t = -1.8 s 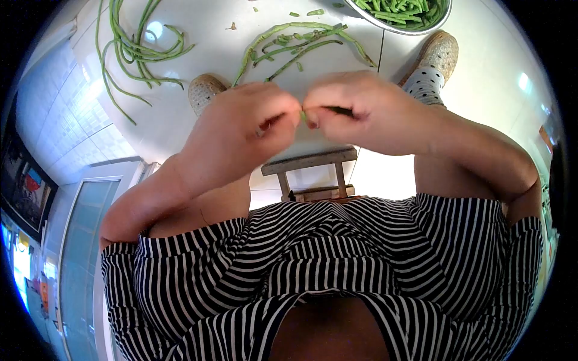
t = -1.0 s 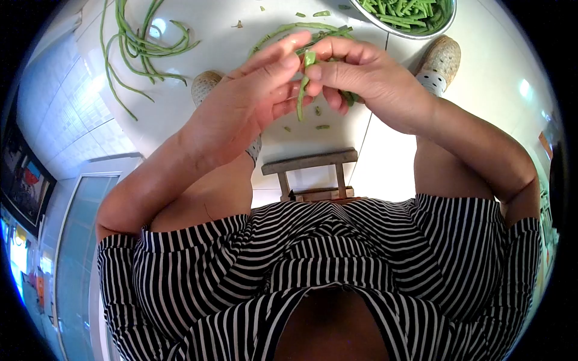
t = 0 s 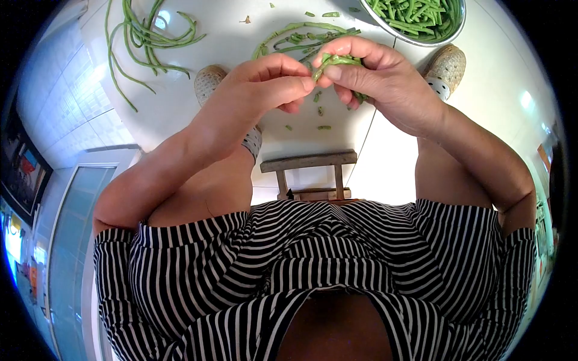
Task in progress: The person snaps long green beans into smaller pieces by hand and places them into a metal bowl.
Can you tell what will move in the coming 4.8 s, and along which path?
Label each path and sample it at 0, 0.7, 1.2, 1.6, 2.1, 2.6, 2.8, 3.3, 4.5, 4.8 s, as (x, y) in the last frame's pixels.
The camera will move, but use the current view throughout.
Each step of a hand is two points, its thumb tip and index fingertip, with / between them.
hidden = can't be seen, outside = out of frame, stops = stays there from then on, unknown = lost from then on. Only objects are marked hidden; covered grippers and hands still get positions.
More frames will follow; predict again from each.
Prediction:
thick long green bean: hidden outside outside outside (107, 5) (117, 24) (76, 52) (93, 32) (75, 61) (174, 79)
left hand: (308, 81)/(314, 83) (239, 40)/(237, 11) outside (82, 26)/(87, 5) (95, 55)/(96, 41) (122, 44)/(136, 37) (98, 36)/(118, 28) (103, 7)/outside (67, 69)/(102, 40) (169, 89)/(196, 84)
right hand: (333, 73)/(317, 70) (417, 3)/outside (383, 49)/(362, 23) (404, 26)/outside (391, 30)/(342, 32) (379, 40)/(361, 43) (369, 43)/(348, 41) (328, 91)/(302, 88) (358, 50)/(337, 30) (401, 5)/(354, 8)

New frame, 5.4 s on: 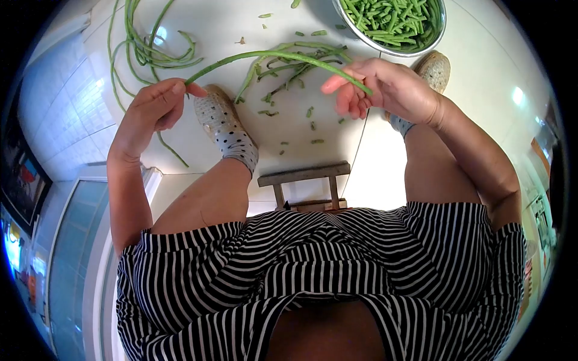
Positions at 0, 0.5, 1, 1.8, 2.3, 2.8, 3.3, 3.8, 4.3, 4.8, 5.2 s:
thick long green bean: (190, 82) (216, 100) (217, 98) (243, 108) (256, 115) (283, 119) (285, 124) (272, 123) (287, 129) (289, 131) (294, 133)
left hand: (182, 81)/(198, 94) (209, 102)/(222, 101) (208, 99)/(223, 102) (232, 114)/(244, 112) (242, 118)/(254, 114) (263, 134)/(269, 130) (268, 129)/(271, 124) (261, 126)/(266, 123) (269, 132)/(269, 132) (268, 134)/(270, 133) (273, 132)/(277, 130)
right hand: (357, 62)/(329, 93) (362, 58)/(366, 80) (350, 79)/(319, 80) (352, 83)/(352, 99) (333, 100)/(315, 117) (340, 80)/(345, 97) (324, 127)/(313, 140) (345, 74)/(345, 89) (323, 129)/(321, 145) (360, 45)/(352, 61) (324, 131)/(319, 137)

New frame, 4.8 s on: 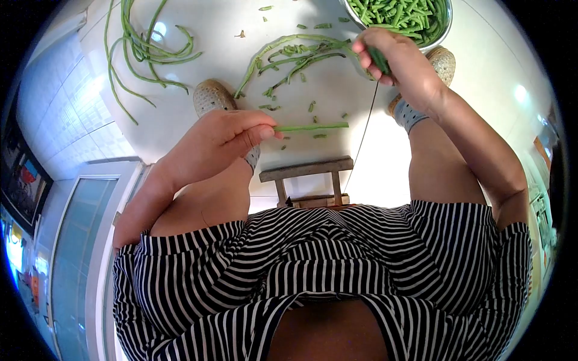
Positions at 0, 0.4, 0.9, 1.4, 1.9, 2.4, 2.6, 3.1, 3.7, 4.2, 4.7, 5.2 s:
thick long green bean: (291, 128) (296, 130) (293, 134) (298, 132) (294, 128) (294, 113) (294, 95) (301, 134) (299, 126) (304, 133) stops
left hand: (270, 131)/(272, 130) (275, 129)/(279, 127) (275, 137)/(280, 134) (283, 133)/(286, 128) (275, 133)/(279, 132) (278, 125)/(278, 127) (279, 117)/(280, 121) (293, 136)/(288, 140) (282, 136)/(279, 140) (290, 142)/(283, 141) (289, 140)/(284, 141) (293, 148)/(291, 140)
right hand: (365, 39)/(356, 55) (328, 128)/(323, 134) (353, 60)/(345, 78) (319, 133)/(319, 147) (348, 62)/(337, 78) (327, 110)/(322, 116) (331, 80)/(326, 94) (312, 132)/(312, 136) (365, 34)/(357, 49) (323, 138)/(321, 133) (318, 86)/(319, 97) (310, 144)/(310, 138)

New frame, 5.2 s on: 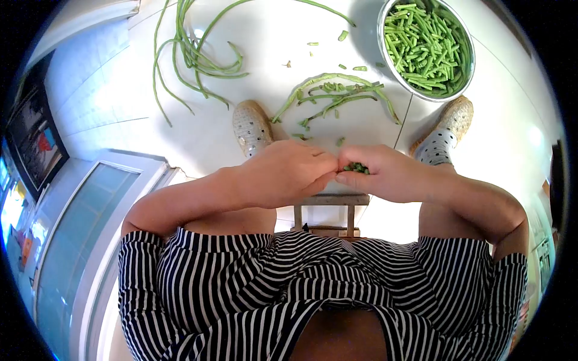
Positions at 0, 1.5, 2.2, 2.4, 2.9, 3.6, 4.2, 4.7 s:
slender long green bean: (160, 50) (174, 58) (384, 113) (341, 130) (321, 141) (317, 134) (315, 135) (324, 138)
left hand: (328, 179)/(326, 172) (188, 63)/(189, 56) (289, 183)/(298, 181) (302, 107)/(319, 94) (319, 132)/(321, 151) (314, 131)/(316, 148) (310, 134)/(315, 146) (316, 142)/(318, 143)
right hand: (342, 178)/(342, 172) (439, 65)/(432, 46) (393, 65)/(370, 69) (355, 132)/(339, 128) (386, 91)/(367, 70) (374, 126)/(368, 118) (384, 108)/(368, 86) (364, 153)/(361, 142)

